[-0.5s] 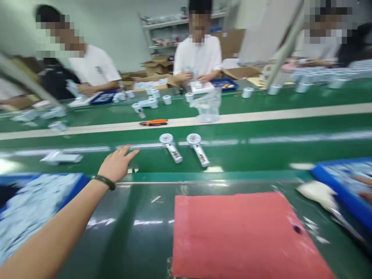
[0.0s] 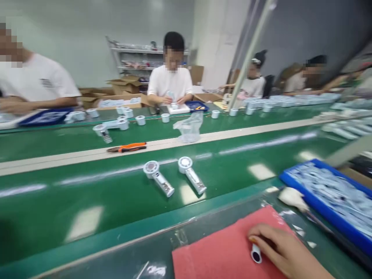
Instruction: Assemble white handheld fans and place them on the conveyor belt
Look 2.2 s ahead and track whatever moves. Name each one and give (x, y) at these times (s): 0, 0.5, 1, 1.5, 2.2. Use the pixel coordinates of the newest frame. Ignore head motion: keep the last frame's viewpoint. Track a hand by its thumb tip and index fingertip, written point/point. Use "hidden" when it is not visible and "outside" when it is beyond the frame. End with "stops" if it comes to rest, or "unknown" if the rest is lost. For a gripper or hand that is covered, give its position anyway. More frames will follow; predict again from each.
white handheld fan body: (52, 273) outside outside outside outside
white fan handle cover with black button: (256, 251) (253, 247) (268, 259) outside outside
right hand: (254, 235)/(253, 247) (262, 253)/(258, 250) (276, 266)/(268, 261) outside outside

